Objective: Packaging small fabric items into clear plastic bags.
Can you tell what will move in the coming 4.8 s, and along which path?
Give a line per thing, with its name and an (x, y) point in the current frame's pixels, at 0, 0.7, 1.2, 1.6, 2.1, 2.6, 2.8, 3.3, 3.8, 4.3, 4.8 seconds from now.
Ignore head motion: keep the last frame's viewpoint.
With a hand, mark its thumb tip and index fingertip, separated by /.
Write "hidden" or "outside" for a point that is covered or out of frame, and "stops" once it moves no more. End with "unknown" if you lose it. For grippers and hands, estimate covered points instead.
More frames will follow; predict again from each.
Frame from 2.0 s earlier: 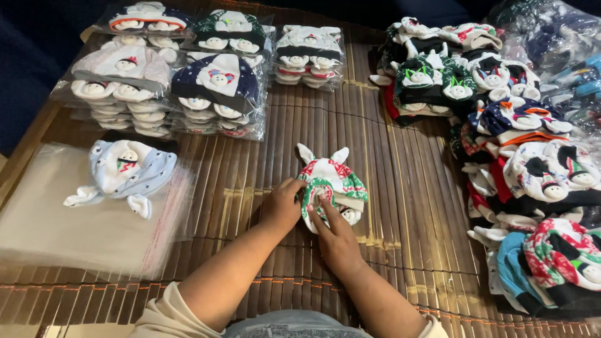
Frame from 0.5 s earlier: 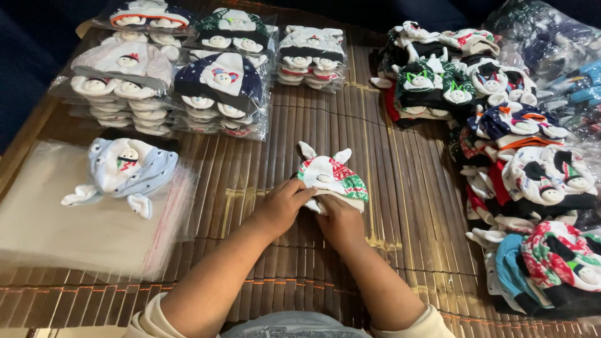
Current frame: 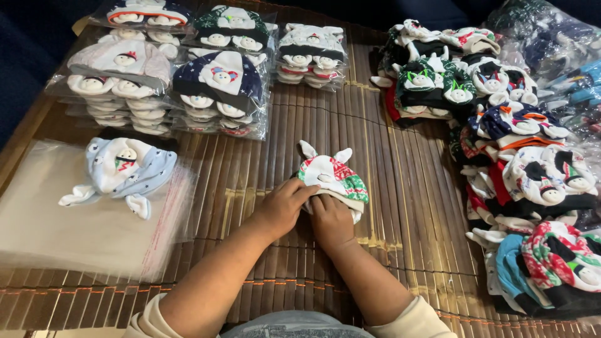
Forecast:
green and white snowman bootie: (309, 206) (313, 211) (316, 214) (317, 213) hidden hidden hidden (310, 215) stops
green and white snowman bootie: (356, 215) (356, 215) (341, 217) (341, 216) (337, 216) (337, 216) (337, 216) (337, 216) (337, 216) (338, 222) (335, 223)
left hand: (301, 199)/(318, 189) (303, 203)/(311, 201) (300, 208)/(294, 187) (307, 193)/(309, 197) (322, 189)/(327, 168) (323, 196)/(326, 163) (323, 196)/(325, 165) (321, 186)/(314, 156) (309, 192)/(285, 191) (312, 189)/(289, 181) (311, 196)/(291, 176)
right hand: (314, 202)/(314, 199) (312, 233)/(307, 207) (353, 213)/(353, 204) (357, 210)/(356, 209) (348, 192)/(346, 182) (330, 189)/(332, 167) (328, 189)/(330, 169) (342, 186)/(351, 163) (347, 197)/(367, 204) (342, 201)/(361, 196) (335, 198)/(359, 190)

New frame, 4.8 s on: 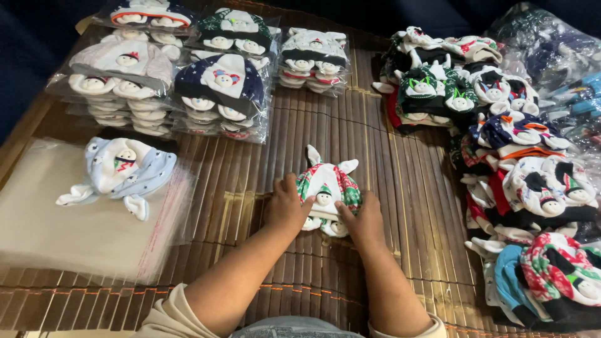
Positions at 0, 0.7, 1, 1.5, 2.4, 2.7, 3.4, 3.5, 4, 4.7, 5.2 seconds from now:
red, green and white baby hat with ears: (328, 189) (326, 190) (316, 187) (328, 197) (328, 197) (328, 197) (325, 190) (326, 189) (329, 189) (326, 185) (372, 183)
clear plastic bag: hidden (82, 219) (77, 214) (69, 218) (154, 219) (206, 224) (218, 221) (219, 220) (218, 221) (218, 221) (232, 215)
left hand: (312, 200)/(292, 179) (163, 233)/(153, 216) (155, 227)/(152, 220) (139, 220)/(137, 214) (163, 224)/(147, 212) (178, 226)/(156, 212) (267, 221)/(252, 196) (283, 214)/(269, 194) (309, 201)/(294, 194) (319, 201)/(316, 206) (300, 223)/(280, 202)
right hand: (336, 203)/(360, 194) (341, 203)/(357, 192) (321, 197)/(342, 176) (175, 224)/(168, 195) (228, 212)/(237, 202) (270, 219)/(276, 190) (344, 207)/(363, 203) (344, 209)/(362, 201) (346, 208)/(361, 200) (321, 222)/(330, 188) (370, 208)/(383, 186)

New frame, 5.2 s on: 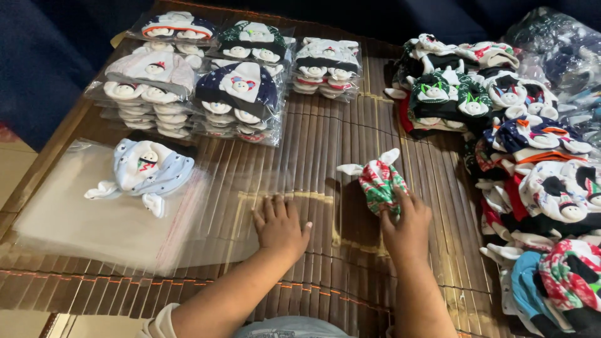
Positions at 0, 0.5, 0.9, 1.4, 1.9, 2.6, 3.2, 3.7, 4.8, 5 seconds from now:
red, green and white baby hat with ears: (383, 186) (408, 194) (409, 216) (365, 249) (364, 224) (352, 223) (350, 213) (347, 216) (349, 208) (348, 207)
clear plastic bag: (242, 214) (303, 188) (291, 178) (295, 181) (291, 181) (307, 185) (306, 177) (307, 182) (329, 196) (337, 207)
left hand: (309, 225)/(290, 203) (332, 242)/(339, 224) (327, 221)/(331, 217) (319, 213)/(325, 207) (324, 221)/(334, 209) (333, 231)/(341, 206) (350, 236)/(359, 205) (341, 237)/(350, 204) (350, 253)/(369, 239) (352, 263)/(375, 249)
right hand: (381, 211)/(393, 189) (409, 217)/(423, 196) (421, 245)/(431, 217) (394, 272)/(383, 243) (378, 249)/(384, 221) (350, 263)/(382, 216) (361, 253)/(382, 227) (363, 253)/(373, 229) (363, 246)/(379, 227) (365, 247)/(376, 226)

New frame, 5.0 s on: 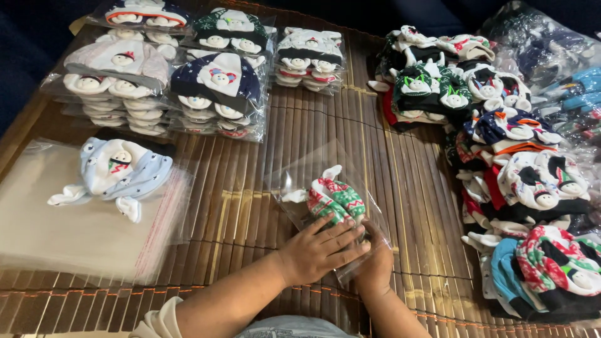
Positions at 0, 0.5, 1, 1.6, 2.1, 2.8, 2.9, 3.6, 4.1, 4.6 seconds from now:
red, green and white baby hat with ears: (335, 203) (335, 201) (338, 205) (325, 197) (321, 196) (308, 184) (307, 182) (304, 179) (309, 179) (311, 179)
green and white snowman bootie: hidden hidden hidden hidden hidden hidden hidden (294, 210) (307, 212) (305, 210)
clear plastic bag: (329, 207) (334, 213) (339, 214) (329, 210) (321, 211) (313, 202) (312, 201) (306, 198) (313, 199) (318, 199)
left hand: (343, 260)/(365, 245) (340, 260)/(359, 241) (337, 262)/(362, 251) (334, 269)/(354, 255) (333, 286)/(354, 258) (333, 267)/(350, 251) (332, 267)/(350, 251) (333, 266)/(351, 249) (300, 207)/(289, 178) (270, 186)/(258, 166)
right hand: (353, 242)/(364, 222) (344, 256)/(361, 219) (351, 262)/(347, 242) (327, 255)/(319, 219) (327, 249)/(322, 221) (315, 224)/(304, 204) (317, 209)/(302, 199) (309, 230)/(302, 203) (366, 278)/(350, 258) (358, 188)/(357, 190)

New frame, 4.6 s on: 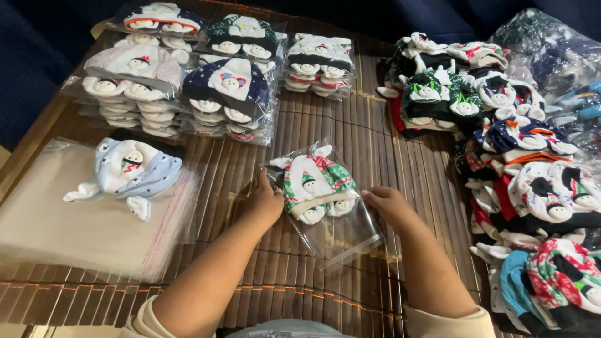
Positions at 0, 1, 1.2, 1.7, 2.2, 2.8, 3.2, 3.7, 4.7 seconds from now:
red, green and white baby hat with ears: (317, 183) (329, 196) (329, 194) (334, 192) stops
green and white snowman bootie: (311, 214) (310, 226) (309, 223) hidden hidden (317, 228) (317, 228) hidden hidden
green and white snowman bootie: (340, 206) (342, 236) (339, 231) stops
clear plastic bag: (324, 204) (331, 223) stops
left hand: (277, 189)/(266, 170) (294, 167)/(289, 152) (291, 165)/(288, 148) (331, 199)/(335, 171) (331, 199)/(334, 171) (319, 245)/(331, 201) (321, 233)/(330, 200) (329, 222)/(328, 179) (334, 198)/(331, 166)
right hand: (365, 194)/(364, 196) (371, 186)/(373, 186) (370, 185)/(374, 186) (337, 199)/(341, 174) (336, 199)/(338, 176) (344, 257)/(342, 211) (342, 244)/(340, 209) (347, 230)/(359, 187) (339, 189)/(341, 170)

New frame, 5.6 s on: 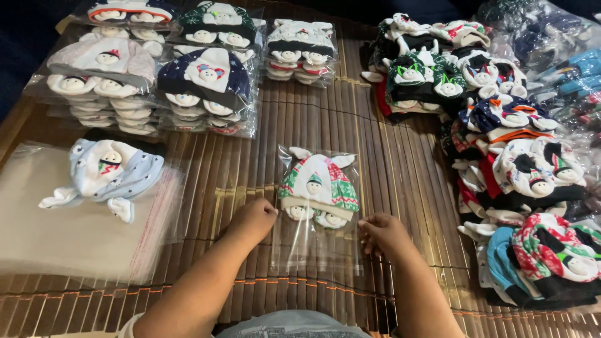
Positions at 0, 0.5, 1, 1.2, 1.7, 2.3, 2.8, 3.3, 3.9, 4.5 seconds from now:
clear plastic bag: (317, 209) (317, 210) (318, 212) (321, 214) (318, 210) (321, 202) (322, 187) (315, 190) (321, 196) (322, 197)
left hand: (273, 213)/(273, 214) (273, 213)/(275, 213) (275, 216)/(270, 220) (278, 226)/(276, 227) (274, 217)/(274, 215) (273, 208)/(278, 209) (274, 208)/(276, 206) (276, 218)/(274, 215) (276, 219)/(271, 218) (271, 204)/(267, 205)
right hand: (362, 223)/(363, 223) (363, 225)/(362, 228) (362, 232)/(362, 233) (362, 236)/(364, 234) (363, 234)/(364, 231) (369, 225)/(369, 223) (370, 226)/(371, 221) (358, 225)/(360, 221) stops

